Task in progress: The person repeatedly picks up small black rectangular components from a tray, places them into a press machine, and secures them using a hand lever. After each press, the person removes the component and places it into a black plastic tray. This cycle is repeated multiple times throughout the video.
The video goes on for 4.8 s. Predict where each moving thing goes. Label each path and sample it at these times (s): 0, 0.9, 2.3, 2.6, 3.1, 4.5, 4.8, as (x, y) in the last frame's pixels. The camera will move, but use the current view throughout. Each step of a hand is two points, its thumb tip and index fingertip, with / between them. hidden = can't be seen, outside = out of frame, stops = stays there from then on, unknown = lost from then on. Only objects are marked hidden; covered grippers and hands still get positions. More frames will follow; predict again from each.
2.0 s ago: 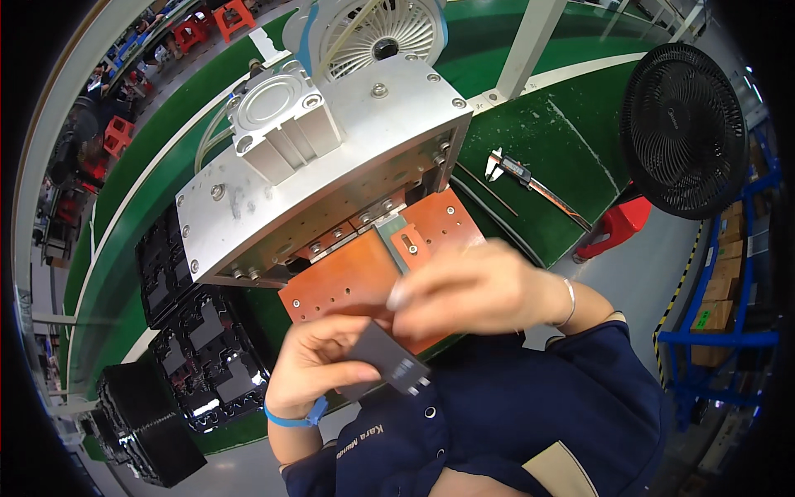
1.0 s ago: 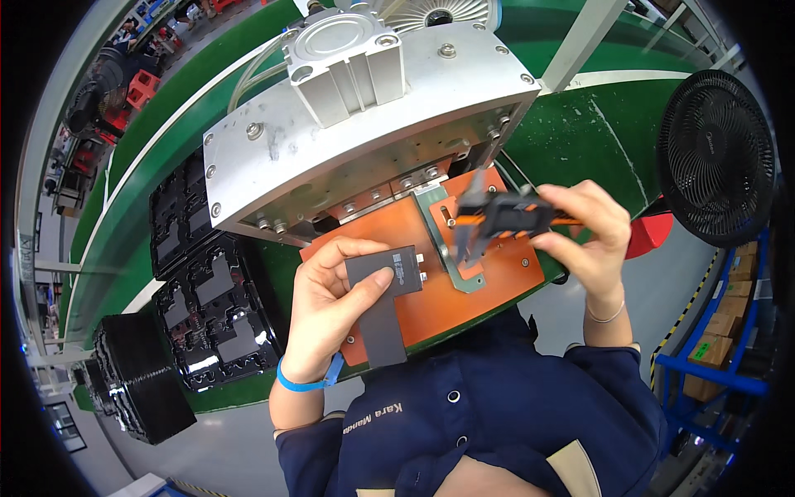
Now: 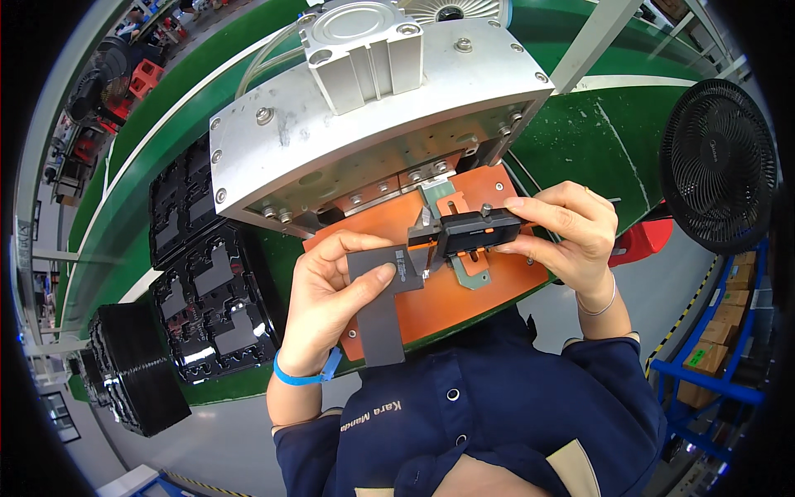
digital caliper: (479, 231) (477, 217) (560, 163) (556, 163) (562, 169) stops
black L-shaped battery cell: (380, 291) (380, 293) (187, 356) (187, 356) (152, 311) (165, 234) (165, 234)
black plastic tray with battery cells: (216, 304) (216, 304) (225, 304) (219, 301) (184, 251) (178, 200) (178, 200)
black L-shaped battery cell: hidden hidden hidden hidden hidden (228, 255) (216, 271)
left hand: (387, 268)/(387, 243) (388, 272)/(386, 248) (182, 352)/(171, 356) (162, 349)/(169, 352) (127, 306)/(128, 294) (237, 264)/(216, 272) (223, 270)/(206, 290)
right hand: (502, 247)/(506, 199) (501, 234)/(507, 186) (577, 168)/(586, 156) (589, 165)/(592, 155) (597, 166)/(599, 158) (596, 165)/(596, 156) (602, 173)/(605, 162)

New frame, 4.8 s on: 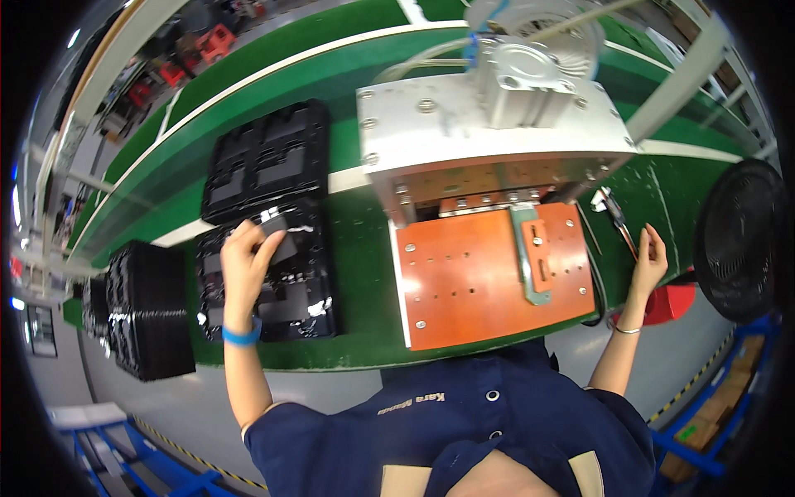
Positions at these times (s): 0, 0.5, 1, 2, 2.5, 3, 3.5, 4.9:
black L-shaped battery cell: (278, 237) (474, 294) (478, 299) (484, 255) (483, 250) stops
left hand: (286, 238)/(262, 253) (472, 312)/(457, 288) (446, 333)/(470, 308) (461, 289)/(483, 259) (459, 282)/(480, 256) stops
right hand: (644, 232)/(648, 224) (529, 283)/(527, 270) (500, 279)/(497, 261) (525, 294)/(523, 263) (516, 308)/(512, 275) (509, 318)/(506, 275) (523, 295)/(537, 271) (513, 305)/(516, 260)

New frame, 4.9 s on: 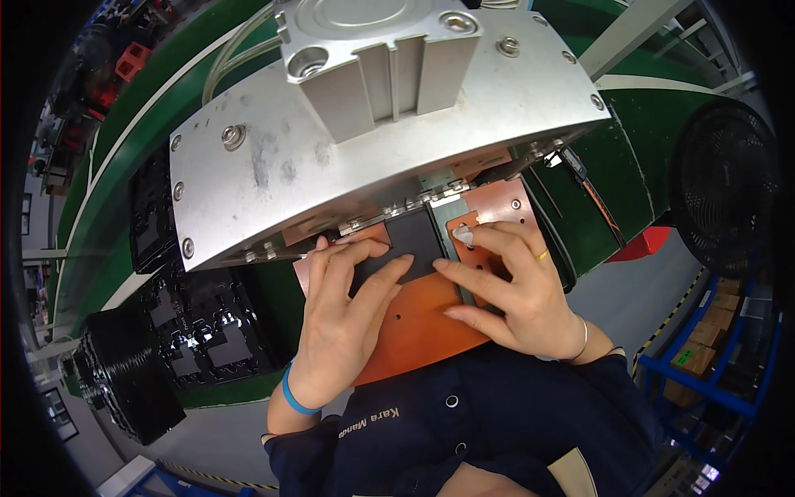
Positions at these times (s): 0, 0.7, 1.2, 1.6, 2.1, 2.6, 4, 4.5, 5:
digital caliper: (581, 178) (581, 178) (576, 170) (599, 174) (502, 231) (494, 231) hidden (488, 245) (617, 179)
black L-shaped battery cell: (407, 250) (418, 383) (371, 295) (380, 302) (388, 311) (385, 311) (379, 310) (380, 308) (194, 310)
left hand: (385, 292)/(404, 260) (389, 378)/(405, 315) (371, 292)/(355, 249) (385, 288)/(380, 251) (397, 299)/(394, 260) (391, 295)/(388, 257) (389, 293)/(383, 255) (388, 290)/(384, 252) (215, 335)/(194, 316)
right hand: (458, 311)/(450, 263) (449, 371)/(439, 365) (591, 198)/(595, 178) (607, 208)/(619, 172) (523, 258)/(538, 203) (515, 259)/(530, 208) unknown

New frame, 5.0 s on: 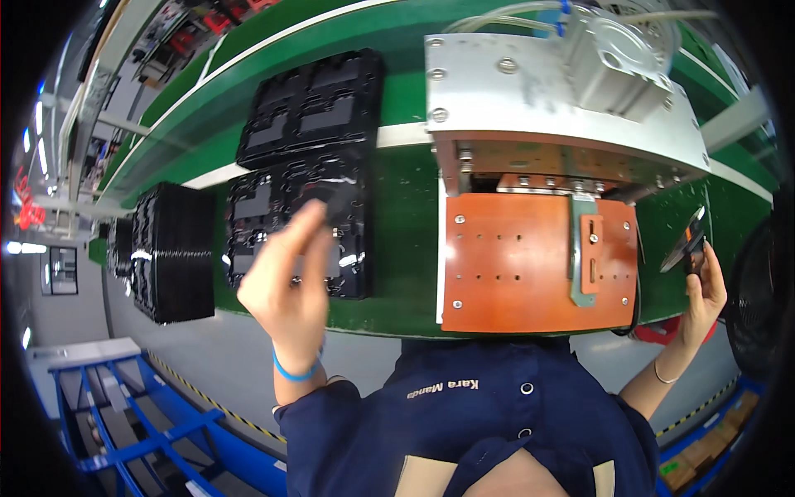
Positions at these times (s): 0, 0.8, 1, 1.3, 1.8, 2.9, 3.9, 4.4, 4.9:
digital caliper: (693, 244) (669, 230) stops
black L-shaped battery cell: (253, 204) (252, 205) (274, 212) (322, 229) (455, 272) (516, 286) (519, 258) (529, 233) (527, 236)
left hand: (328, 237)/(321, 209) (264, 192)/(260, 186) (247, 190)/(244, 192) (236, 183)/(236, 190) (454, 254)/(416, 272) (477, 324)/(511, 299) (472, 288)/(514, 262) (489, 261)/(522, 234) (480, 269)/(522, 239)
right hand: (683, 271)/(700, 241) (679, 231)/(691, 212) (659, 396)/(641, 376) outside outside (556, 278)/(550, 262) (600, 278)/(606, 278) (569, 301)/(577, 293) (542, 318)/(548, 283)

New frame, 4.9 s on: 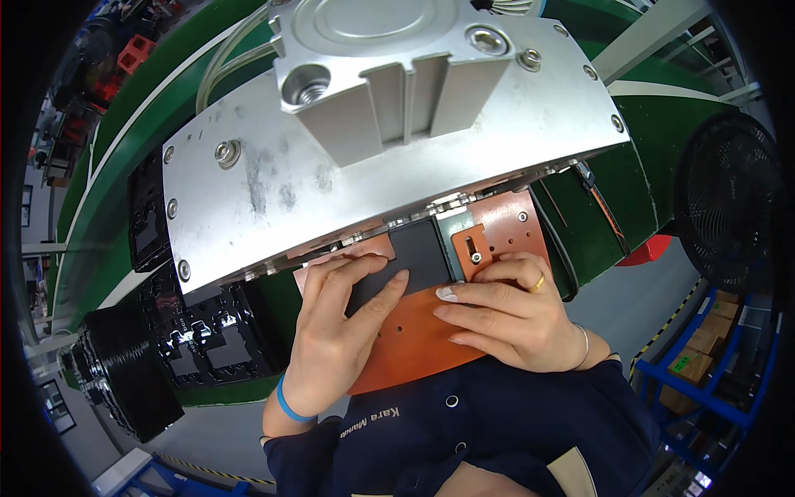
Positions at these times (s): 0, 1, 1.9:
left hand: (371, 315)/(402, 275) (372, 319)/(403, 275) (380, 307)/(367, 269)
right hand: (456, 343)/(447, 312) (449, 332)/(443, 285) (467, 327)/(467, 299)

